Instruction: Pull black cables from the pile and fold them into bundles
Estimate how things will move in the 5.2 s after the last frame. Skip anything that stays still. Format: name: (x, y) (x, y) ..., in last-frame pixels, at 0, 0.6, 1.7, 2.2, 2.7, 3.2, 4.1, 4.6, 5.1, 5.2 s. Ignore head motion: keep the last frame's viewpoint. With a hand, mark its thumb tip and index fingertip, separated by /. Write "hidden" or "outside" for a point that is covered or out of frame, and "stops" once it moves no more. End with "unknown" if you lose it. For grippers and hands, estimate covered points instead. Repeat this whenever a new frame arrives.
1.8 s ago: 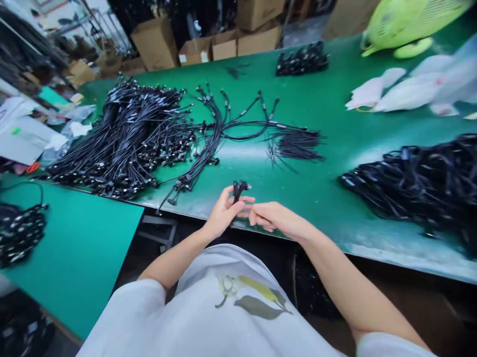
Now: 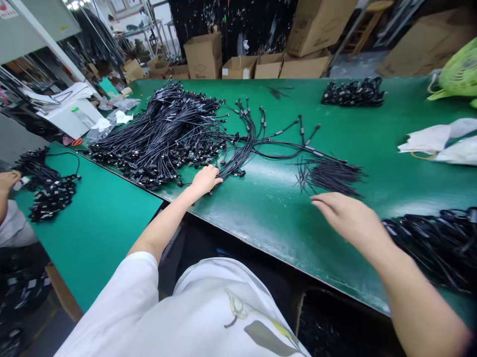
black cable: hidden (238, 150) (305, 138) (301, 164) (256, 196) (230, 182) (242, 261) (245, 290) (248, 289) (249, 292)
left hand: (221, 177)/(218, 177) (199, 171)/(200, 174) (204, 191)/(203, 194) (192, 167)/(185, 173) (243, 210)/(251, 212) (190, 187)/(203, 181) (240, 269)/(243, 277) (245, 297)/(245, 293) (251, 281)/(254, 294) (252, 285)/(255, 296)
right hand: (317, 203)/(312, 203) (274, 131)/(273, 134) unknown

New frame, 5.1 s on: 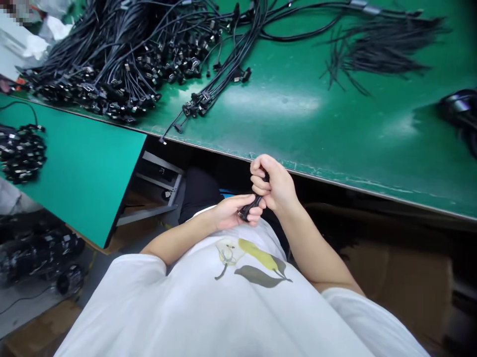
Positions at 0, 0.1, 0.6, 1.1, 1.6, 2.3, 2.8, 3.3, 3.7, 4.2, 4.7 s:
black cable: (255, 201) (257, 203) (268, 169) (289, 128) (285, 118) (301, 102) (280, 134) (277, 106) (264, 111) (294, 86) (291, 121)
black twist tie: hidden hidden hidden hidden hidden hidden hidden hidden (266, 110) (287, 97) hidden
left hand: (258, 194)/(262, 205) (259, 198)/(263, 207) (268, 175)/(257, 189) (289, 130)/(274, 153) (287, 119)/(274, 142) (282, 119)/(298, 110) (279, 142)/(277, 142) (278, 67)/(288, 100) (255, 62)/(283, 101) (297, 90)/(300, 86) (309, 92)/(307, 93)
right hand: (260, 155)/(258, 168) (263, 155)/(259, 168) (287, 152)/(282, 140) (339, 70)/(322, 91) (417, 47)/(413, 54) (296, 118)/(286, 119) (291, 130)/(287, 140) (285, 98)/(281, 116) (270, 116)/(267, 131) (296, 90)/(289, 124) (316, 56)/(301, 79)

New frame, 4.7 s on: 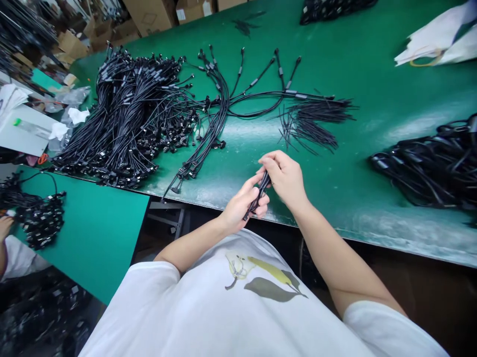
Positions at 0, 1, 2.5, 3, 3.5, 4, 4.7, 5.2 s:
black cable: (258, 196) (235, 176) (299, 192) hidden hidden hidden hidden hidden
black cable: hidden hidden hidden hidden hidden (191, 161) (174, 156) (179, 155)
left hand: (262, 184)/(266, 173) (225, 159)/(236, 159) (301, 210)/(297, 199) (261, 197)/(268, 195) (177, 184)/(174, 179) (163, 198)/(169, 197) (120, 215)/(131, 218) (147, 179)/(157, 181)
right hand: (263, 157)/(259, 163) (232, 195)/(238, 192) (306, 180)/(293, 187) unknown

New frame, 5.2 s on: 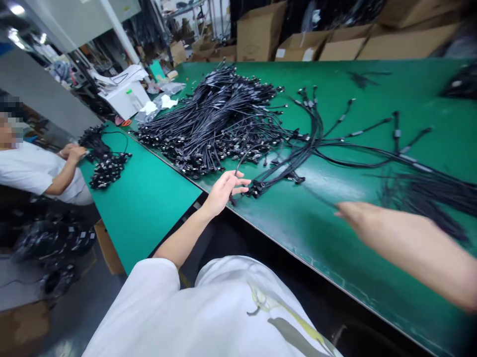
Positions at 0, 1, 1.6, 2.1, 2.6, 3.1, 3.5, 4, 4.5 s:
black cable: (276, 167) (304, 175) (305, 178) (334, 214) (330, 233) (351, 248) (336, 236) (334, 273) (360, 229)
left hand: (239, 175)/(241, 180) (269, 180)/(277, 178) (258, 177)/(263, 170) (324, 213)/(321, 217) (335, 247)/(317, 252) (346, 246)/(332, 260) (342, 238)/(328, 247) (363, 272)/(338, 282) (369, 235)/(343, 243)
right hand: (343, 212)/(343, 217) (429, 232)/(420, 232) (387, 234)/(383, 238) (349, 217)/(345, 211) (379, 221)/(344, 218) (415, 204)/(357, 214) (381, 231)/(363, 217) (347, 273)/(347, 278) outside/(471, 223)

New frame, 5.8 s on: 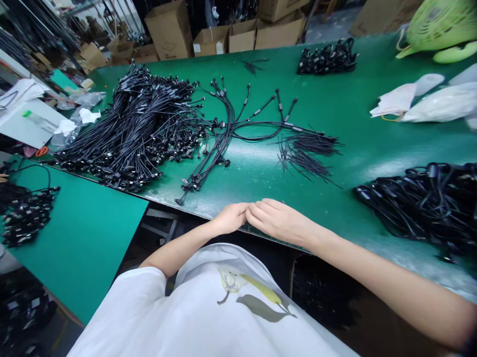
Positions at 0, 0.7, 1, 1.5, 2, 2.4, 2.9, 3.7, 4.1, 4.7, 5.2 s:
black cable: hidden (252, 220) (252, 194) (245, 202) (246, 199) (243, 193) (244, 194) (237, 185) (240, 182) (244, 183) (240, 183)
black twist tie: hidden hidden (252, 194) (245, 202) (247, 201) hidden hidden hidden hidden hidden hidden
left hand: (250, 213)/(251, 220) (261, 215)/(251, 220) (251, 193)/(257, 195) (239, 184)/(250, 202) (255, 211)/(253, 199) (253, 199)/(252, 196) (242, 190)/(251, 197) (233, 168)/(245, 172) (236, 164)/(244, 164) (240, 169)/(246, 173) (241, 172)/(244, 177)
right hand: (255, 216)/(250, 214) (260, 215)/(262, 222) (253, 196)/(255, 203) (252, 206)/(253, 213) (251, 201)/(250, 207) (258, 195)/(264, 184) (259, 189)/(258, 181) (237, 208)/(234, 210) (234, 206)/(237, 198) (248, 201)/(248, 193) (244, 204)/(249, 193)

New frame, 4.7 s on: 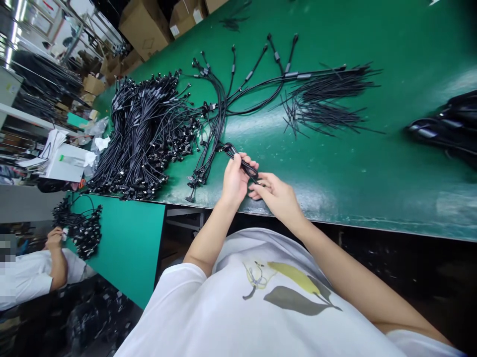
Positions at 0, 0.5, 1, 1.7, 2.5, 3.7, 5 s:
black cable: (245, 167) (241, 168) (245, 170) (259, 185) (263, 193) (270, 199) (281, 202)
left hand: (237, 153)/(244, 155) (239, 155)/(243, 160) (244, 161)/(250, 164) (261, 188)/(272, 196) (266, 197)/(272, 212) (264, 206)/(265, 215) (272, 205)/(287, 226)
right hand: (254, 184)/(254, 176) (251, 189)/(254, 175) (248, 193)/(249, 187) (264, 174)/(262, 184) (276, 170)/(262, 181) (284, 189)/(269, 189) (282, 196)/(261, 183)

